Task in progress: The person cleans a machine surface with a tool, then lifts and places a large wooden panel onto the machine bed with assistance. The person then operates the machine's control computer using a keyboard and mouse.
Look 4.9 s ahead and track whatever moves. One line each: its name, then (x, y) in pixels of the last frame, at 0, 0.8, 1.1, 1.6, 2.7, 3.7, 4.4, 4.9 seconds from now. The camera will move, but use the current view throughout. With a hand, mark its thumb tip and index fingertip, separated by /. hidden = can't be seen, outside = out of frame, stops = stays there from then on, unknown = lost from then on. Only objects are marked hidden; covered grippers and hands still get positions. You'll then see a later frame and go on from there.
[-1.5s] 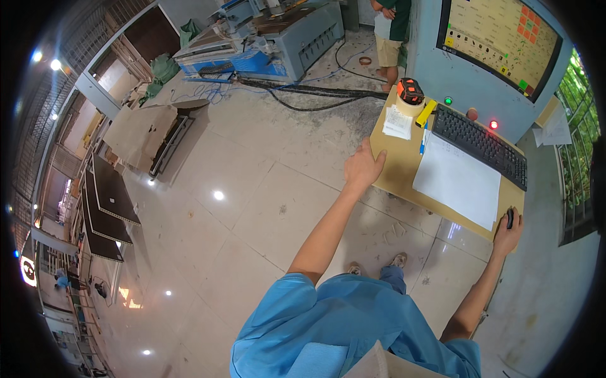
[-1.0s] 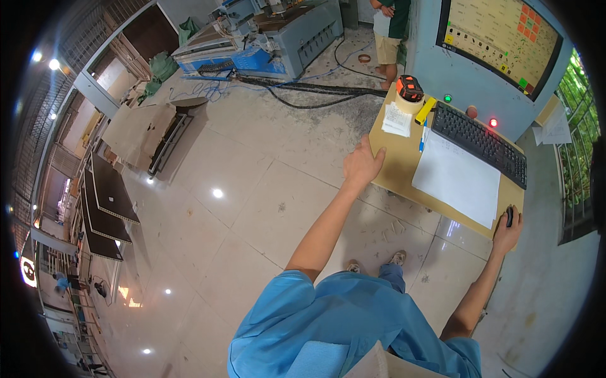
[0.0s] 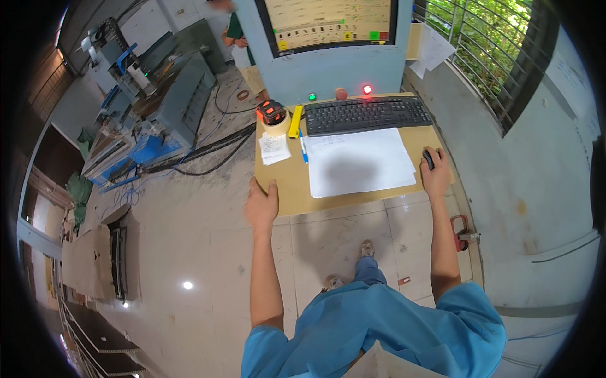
black computer mouse: (430, 160) (432, 157) (432, 156) (433, 156) (433, 158) (433, 162) (440, 165) (444, 162)

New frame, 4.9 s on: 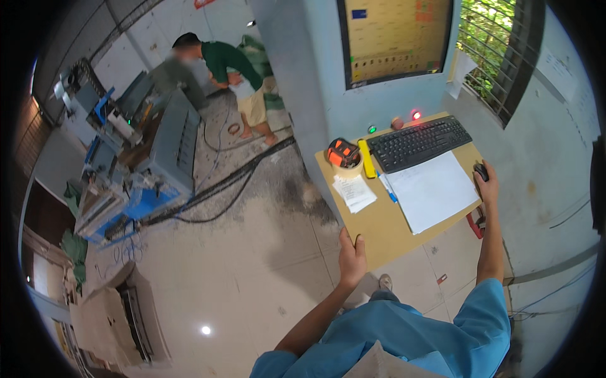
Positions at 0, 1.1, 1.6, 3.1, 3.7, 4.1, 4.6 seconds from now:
left hand: (359, 236)/(347, 224) (346, 239)/(320, 233) stops
right hand: (477, 175)/(483, 162) (461, 134)/(457, 128) (461, 131)/(456, 127) (458, 132)/(452, 127) (457, 129)/(451, 125) (456, 132)/(450, 127) (466, 131)/(461, 127)

